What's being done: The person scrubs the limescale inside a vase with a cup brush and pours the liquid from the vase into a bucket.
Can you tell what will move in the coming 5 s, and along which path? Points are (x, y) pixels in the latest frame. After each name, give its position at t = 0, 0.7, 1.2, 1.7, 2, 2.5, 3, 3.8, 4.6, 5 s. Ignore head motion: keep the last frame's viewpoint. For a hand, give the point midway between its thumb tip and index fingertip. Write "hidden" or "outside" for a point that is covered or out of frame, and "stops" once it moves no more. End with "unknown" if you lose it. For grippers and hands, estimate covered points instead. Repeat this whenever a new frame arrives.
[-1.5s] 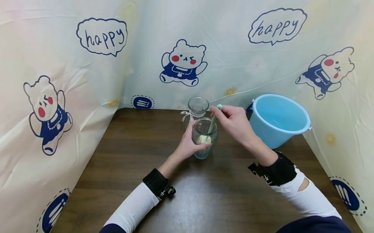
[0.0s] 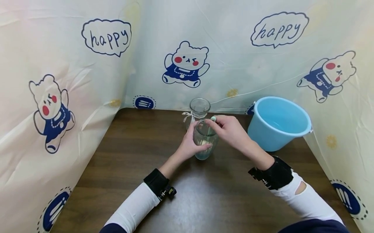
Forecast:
green-handled cup brush: (208, 134) (209, 134) (213, 130) (217, 125) (214, 129) (214, 129) (212, 126) (209, 129) (211, 124) (209, 126)
right hand: (205, 126) (205, 127) (209, 120) (216, 115) (212, 120) (210, 118) (208, 116) (204, 120) (210, 113) (207, 116)

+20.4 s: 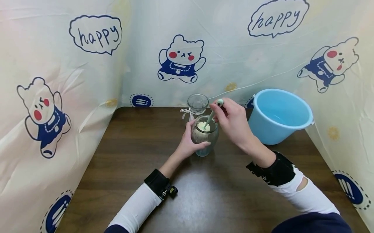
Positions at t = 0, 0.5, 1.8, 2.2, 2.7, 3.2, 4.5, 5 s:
green-handled cup brush: (210, 118) (210, 119) (206, 127) (207, 128) (210, 123) (209, 127) (207, 131) (206, 126)
right hand: (206, 108) (206, 108) (201, 118) (203, 119) (205, 114) (207, 121) (205, 125) (203, 117)

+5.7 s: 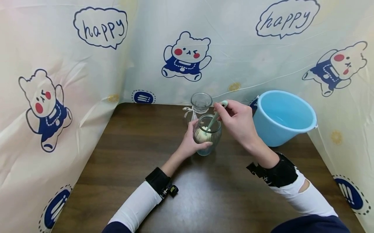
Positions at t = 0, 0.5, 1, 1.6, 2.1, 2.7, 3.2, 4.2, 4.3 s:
green-handled cup brush: (212, 121) (214, 119) (220, 113) (221, 112) (220, 113) (217, 116) (219, 119) stops
right hand: (210, 108) (213, 105) (221, 98) (221, 98) (219, 100) (212, 106) (210, 111) (214, 108) (214, 106)

